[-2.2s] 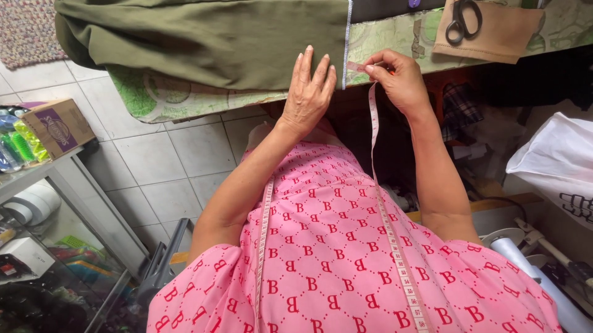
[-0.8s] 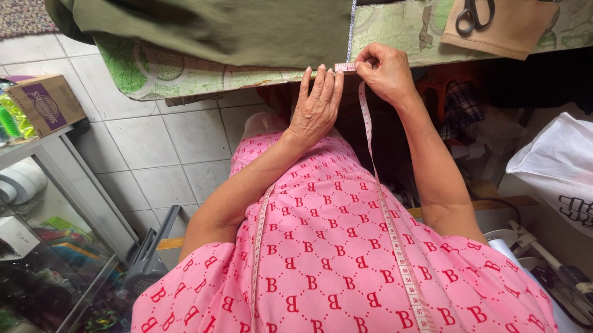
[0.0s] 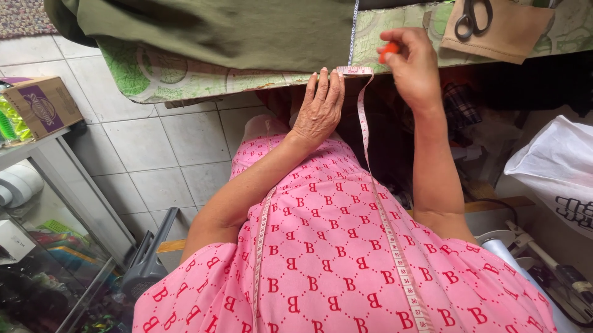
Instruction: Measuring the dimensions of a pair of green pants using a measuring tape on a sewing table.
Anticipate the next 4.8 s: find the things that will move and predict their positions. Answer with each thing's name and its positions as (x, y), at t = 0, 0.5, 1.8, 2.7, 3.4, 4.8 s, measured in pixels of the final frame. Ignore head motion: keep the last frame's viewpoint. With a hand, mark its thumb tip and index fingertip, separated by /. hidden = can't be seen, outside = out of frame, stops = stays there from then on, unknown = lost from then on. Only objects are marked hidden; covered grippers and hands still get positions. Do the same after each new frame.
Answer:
olive green pants: (211, 31) (211, 31) (203, 22) (207, 12) (207, 7) (205, 13)
orange tailor's chalk: (389, 51) (352, 59) hidden hidden hidden hidden
left hand: (334, 95)/(341, 74) (335, 95)/(339, 73) (334, 85)/(339, 70) (336, 80)/(342, 75) (334, 84)/(344, 75) (330, 56)/(340, 34)
right hand: (390, 54)/(382, 38) (348, 61)/(349, 55) (362, 57)/(370, 60) (352, 82)/(359, 76) (360, 85)/(360, 82) (365, 33)/(363, 37)

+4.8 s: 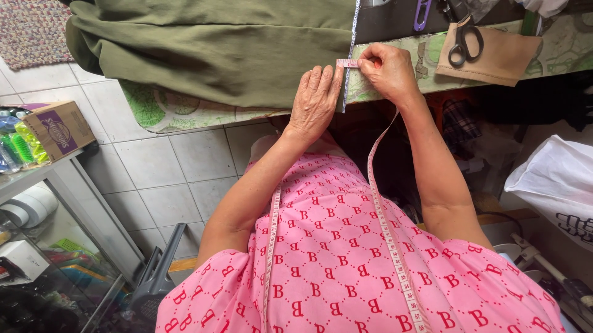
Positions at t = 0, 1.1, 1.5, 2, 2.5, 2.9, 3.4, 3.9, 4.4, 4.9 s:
olive green pants: (215, 50) (211, 54) (211, 54) (213, 38) (210, 42) (209, 50) stops
orange tailor's chalk: hidden (349, 52) (353, 40) hidden hidden hidden hidden hidden (371, 52) (344, 53)
left hand: (331, 85)/(340, 65) (329, 85)/(337, 66) (329, 87)/(336, 65) (332, 76)/(337, 69) (322, 69)/(334, 49) (325, 89)/(334, 77) (327, 86)/(338, 67) stops
right hand: (363, 62)/(361, 66) (340, 52)/(343, 55) (342, 40)/(344, 40) (361, 74)/(371, 65) (368, 68)/(368, 68) (351, 68)/(353, 75) (361, 68)/(356, 74) (360, 68)/(356, 73) (364, 56)/(367, 43) (341, 55)/(341, 53)

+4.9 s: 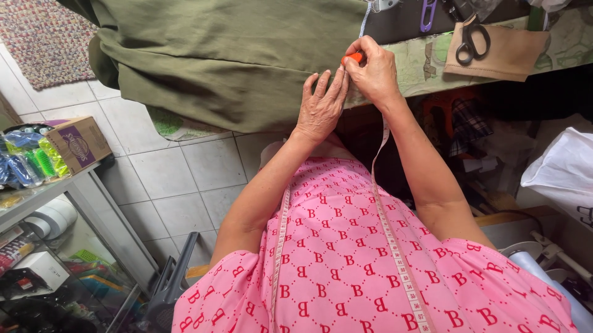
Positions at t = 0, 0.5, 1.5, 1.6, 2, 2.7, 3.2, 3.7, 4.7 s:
olive green pants: (222, 63) (221, 60) (208, 60) (206, 63) stops
orange tailor's chalk: (353, 58) (362, 45) hidden hidden hidden hidden hidden (365, 52) (360, 36)
left hand: (334, 91)/(347, 72) (335, 90)/(348, 72) (339, 72)/(338, 38) (334, 82)/(343, 51) (336, 84)/(349, 69) (338, 81)/(352, 59) (336, 81)/(351, 59) (336, 81)/(351, 60) (335, 86)/(349, 64)
right hand: (350, 60)/(350, 58) (356, 45)/(355, 39) (375, 67)/(375, 68) (370, 65)/(370, 67) (366, 61)/(368, 65) (371, 63)/(371, 65) (371, 62)/(370, 66) (369, 49)/(368, 40) (363, 32)/(367, 33)

